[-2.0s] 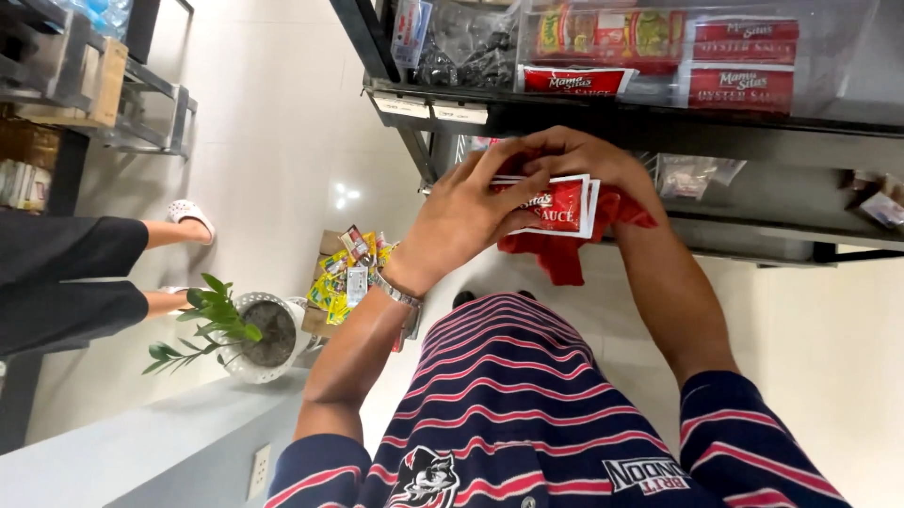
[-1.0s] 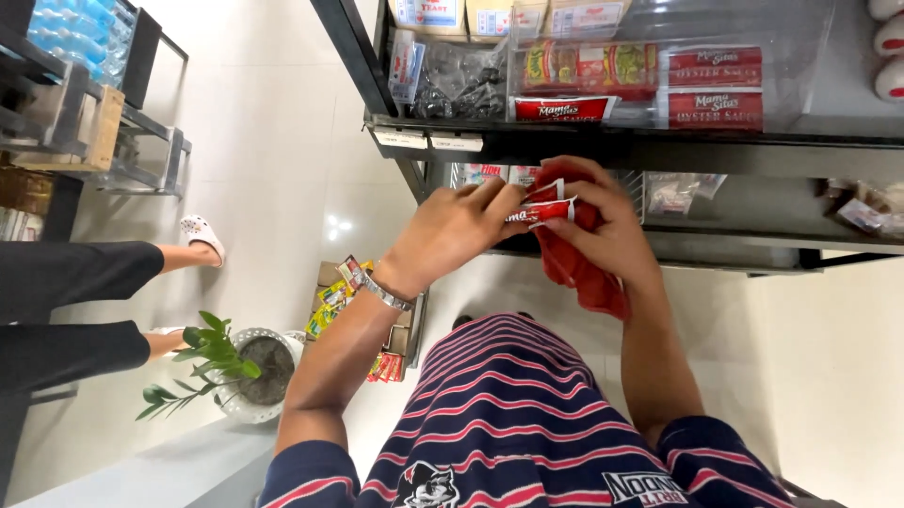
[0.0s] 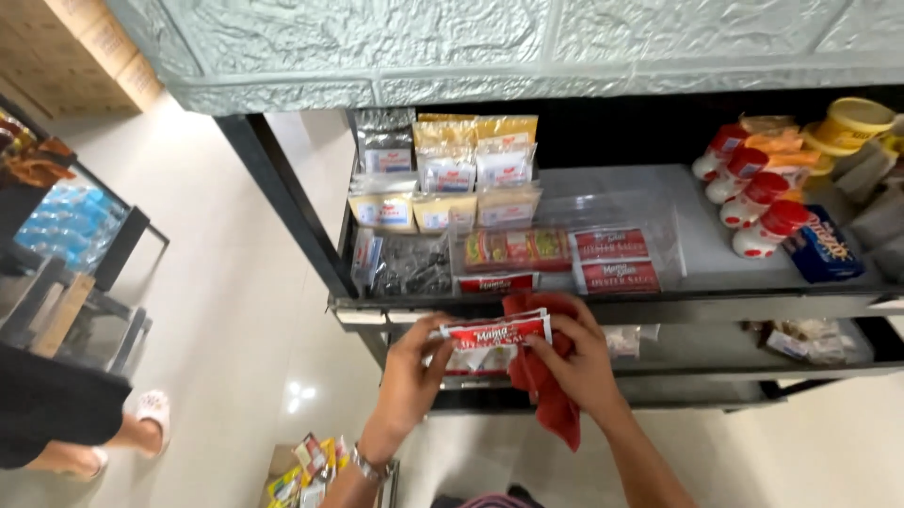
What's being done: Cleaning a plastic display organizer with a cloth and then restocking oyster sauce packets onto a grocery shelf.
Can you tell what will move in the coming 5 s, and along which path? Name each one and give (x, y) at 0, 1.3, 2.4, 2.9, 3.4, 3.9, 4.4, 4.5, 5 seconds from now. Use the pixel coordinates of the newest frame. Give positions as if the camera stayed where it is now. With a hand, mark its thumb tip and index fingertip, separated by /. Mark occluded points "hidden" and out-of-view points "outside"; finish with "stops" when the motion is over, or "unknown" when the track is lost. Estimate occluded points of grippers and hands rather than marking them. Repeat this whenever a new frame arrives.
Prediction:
red cleaning cloth: (545, 375) (472, 394) (403, 381) (419, 346) (419, 348) (422, 343) (425, 345) (429, 346) (474, 459)
stack of red oyster sauce packets: (494, 334) (507, 389) (534, 245) (488, 251) (497, 257) (496, 255) (490, 255) stops
left hand: (454, 348)/(451, 324) (471, 365)/(472, 356) (391, 322)/(377, 328) (452, 267)/(448, 238) (460, 259)/(452, 258) (462, 266)/(455, 252) (451, 263)/(446, 256) (447, 264)/(444, 249) (480, 405)/(469, 363)
right hand: (529, 343)/(533, 325) (534, 374)/(513, 346) (554, 241)/(550, 227) (508, 243)/(492, 235) (514, 259)/(516, 236) (521, 261)/(522, 235) (536, 264)/(541, 255) (536, 265)/(540, 257) (600, 390)/(644, 343)

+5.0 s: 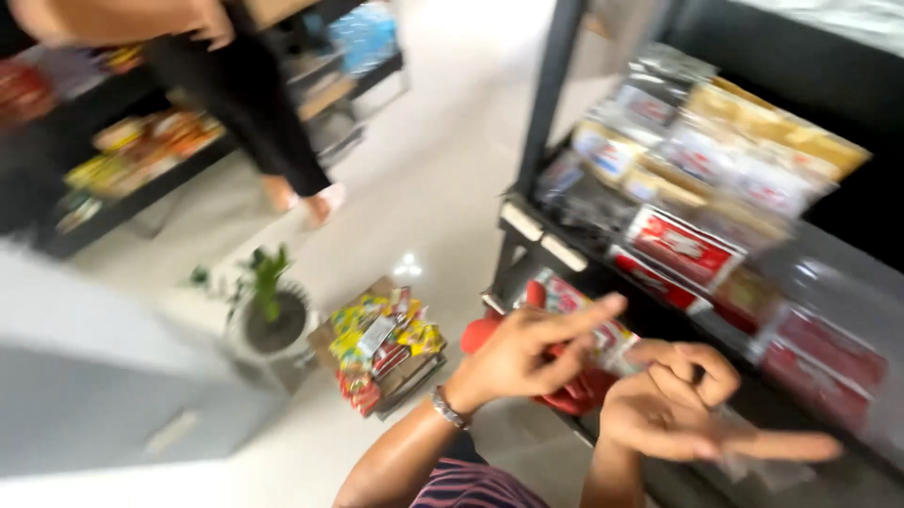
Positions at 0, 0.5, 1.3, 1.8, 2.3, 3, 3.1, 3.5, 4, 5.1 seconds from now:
red cleaning cloth: (544, 370) outside outside outside (338, 365) (419, 370) (415, 368) (414, 358) (411, 361) (424, 354)
bunch of red and white oyster sauce packets: hidden (383, 349) (383, 349) (383, 349) (383, 349) (383, 349) (383, 349) (383, 349) (388, 358) (399, 358)
left hand: (579, 340)/(604, 296) outside outside (485, 349)/(495, 325) (405, 332)/(405, 286) (384, 358)/(383, 359) (388, 358)/(386, 358) (376, 358)/(385, 366) (383, 361)/(386, 376) (400, 363)/(403, 364)
right hand: (704, 423)/(790, 432) outside/(753, 494) outside/(697, 482) (479, 401)/(501, 343) (392, 340)/(426, 297) (417, 330)/(418, 323) (410, 329)/(411, 322) (398, 331)/(404, 319) (402, 353)/(402, 335) (421, 347)/(416, 335)

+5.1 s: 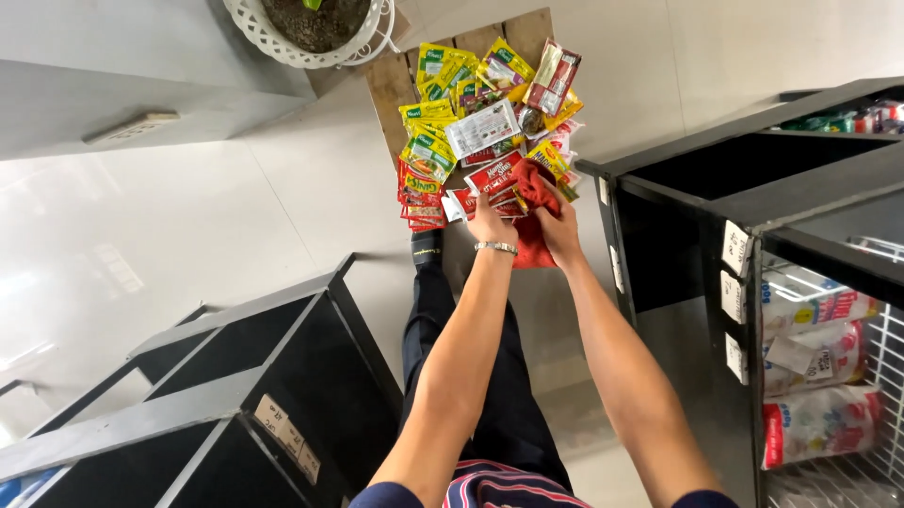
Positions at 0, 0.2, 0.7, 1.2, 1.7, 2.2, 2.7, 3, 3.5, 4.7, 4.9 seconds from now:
red cleaning cloth: (533, 219) (529, 211) (511, 205) (500, 227) (522, 245) (449, 286) outside outside outside outside outside
bunch of red and white oyster sauce packets: (486, 186) (474, 195) (468, 124) (465, 132) (445, 150) (400, 188) outside hidden hidden outside outside
left hand: (482, 192)/(485, 191) (472, 202)/(460, 192) (454, 133)/(447, 127) (443, 146)/(440, 138) (429, 146)/(419, 132) (417, 229)/(419, 201) outside unknown
right hand: (536, 207)/(536, 177) (536, 198)/(533, 169) (519, 173)/(515, 144) (508, 187)/(514, 162) (522, 199)/(521, 178) (454, 242)/(504, 134) outside outside unknown

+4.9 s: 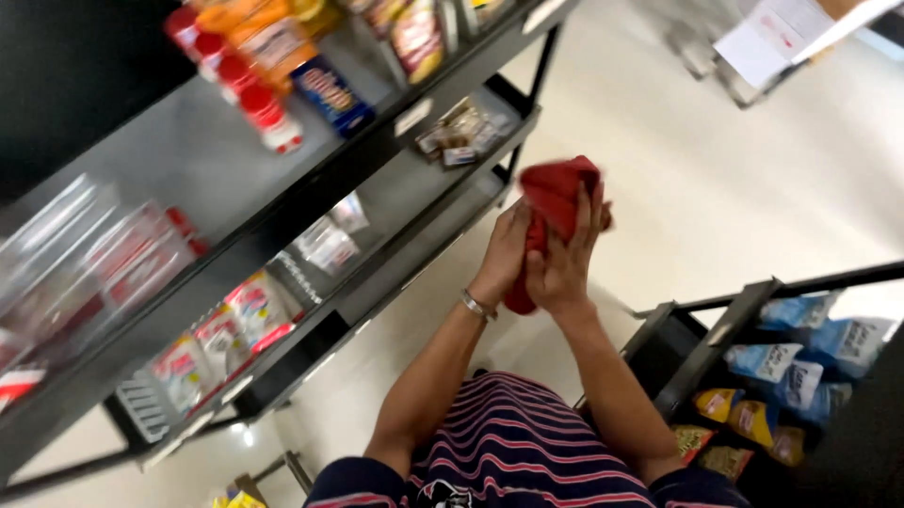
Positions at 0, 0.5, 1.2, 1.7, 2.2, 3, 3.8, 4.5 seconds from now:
red cleaning cloth: (551, 212) (678, 123) (851, 105) outside outside outside (892, 84) outside
bunch of red and white oyster sauce packets: (511, 198) (652, 116) outside outside outside outside outside outside
left hand: (530, 198)/(551, 201) (662, 125)/(673, 129) outside outside outside outside outside outside
right hand: (543, 233)/(564, 187) (691, 108)/(712, 82) outside outside outside outside outside outside

